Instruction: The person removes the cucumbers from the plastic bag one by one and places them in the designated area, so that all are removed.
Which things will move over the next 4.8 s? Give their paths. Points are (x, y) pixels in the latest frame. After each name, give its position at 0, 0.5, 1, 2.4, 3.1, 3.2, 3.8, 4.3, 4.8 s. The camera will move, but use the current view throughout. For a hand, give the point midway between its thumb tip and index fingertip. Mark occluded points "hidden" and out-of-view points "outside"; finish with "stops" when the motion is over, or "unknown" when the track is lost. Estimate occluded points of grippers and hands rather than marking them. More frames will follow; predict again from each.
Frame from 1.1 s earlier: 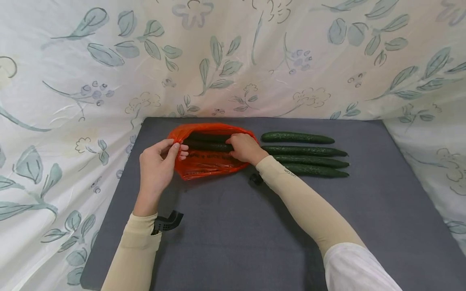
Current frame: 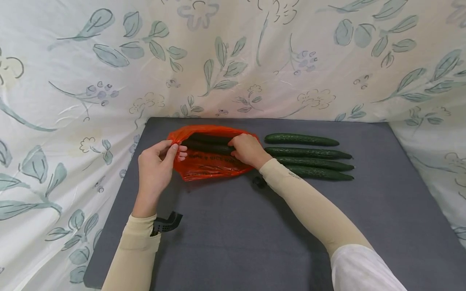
slender green cucumber: (216, 149) (216, 146) (222, 148) (234, 150) (250, 153) (254, 153) (270, 161) (283, 165) (294, 172)
right hand: (231, 150) (232, 148) (237, 148) (258, 151) (278, 155) (281, 155) (300, 162) (312, 167) (327, 175)

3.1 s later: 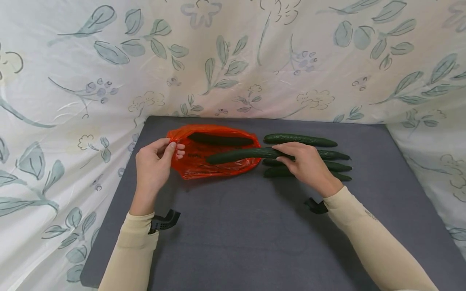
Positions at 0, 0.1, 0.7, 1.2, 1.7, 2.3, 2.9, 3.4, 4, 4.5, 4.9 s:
slender green cucumber: (250, 153) (254, 153) (268, 159) (279, 164) (290, 170) (299, 172) (306, 180) (305, 182) (304, 184) stops
right hand: (278, 154) (281, 155) (300, 162) (312, 166) (326, 174) (338, 178) (339, 185) (337, 187) stops

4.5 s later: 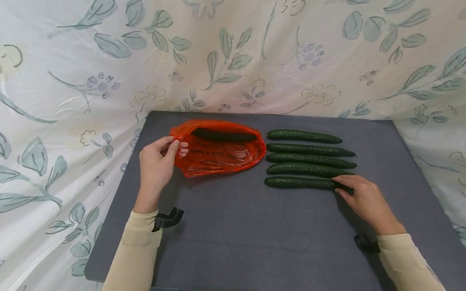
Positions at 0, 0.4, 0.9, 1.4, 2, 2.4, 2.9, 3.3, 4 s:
right hand: (338, 187) (339, 186) (335, 180) (318, 166) (289, 152) (276, 146) (261, 142) (250, 143) (239, 142)

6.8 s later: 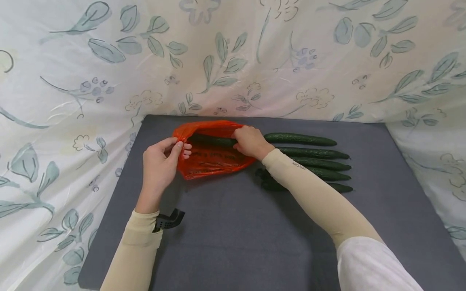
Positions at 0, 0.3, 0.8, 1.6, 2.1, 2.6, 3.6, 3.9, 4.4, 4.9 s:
thick green cucumber: (222, 142) (222, 143) (225, 146) (244, 151) (260, 157) (274, 161) (296, 178) (299, 186) (303, 195) (302, 203)
right hand: (234, 144) (234, 144) (243, 147) (270, 151) (287, 157) (303, 162) (330, 181) (331, 187) (334, 198) (332, 203)

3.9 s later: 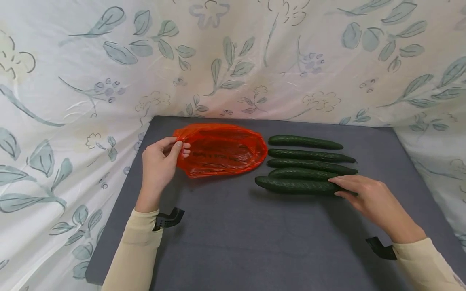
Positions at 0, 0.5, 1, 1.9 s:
thick green cucumber: (304, 188) (308, 197) (307, 205) (308, 206)
right hand: (337, 190) (339, 200) (338, 206) (338, 208)

